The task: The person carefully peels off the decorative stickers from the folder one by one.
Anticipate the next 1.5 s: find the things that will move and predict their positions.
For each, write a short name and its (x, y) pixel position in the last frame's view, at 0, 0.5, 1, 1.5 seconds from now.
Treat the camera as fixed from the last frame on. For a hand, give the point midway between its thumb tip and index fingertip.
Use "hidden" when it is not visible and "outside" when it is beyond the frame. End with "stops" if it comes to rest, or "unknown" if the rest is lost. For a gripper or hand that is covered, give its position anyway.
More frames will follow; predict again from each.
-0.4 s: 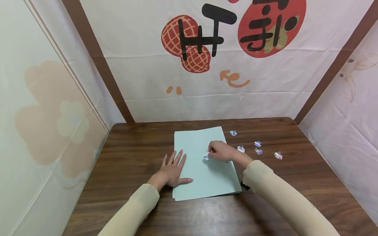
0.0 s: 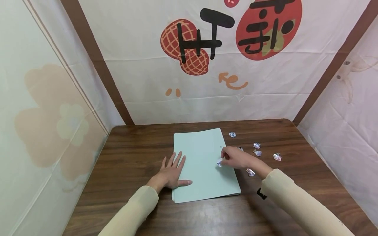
small purple and white cartoon sticker: (220, 162) (231, 185) (244, 204) (245, 204)
right hand: (214, 160) (224, 183) (236, 200) (237, 199)

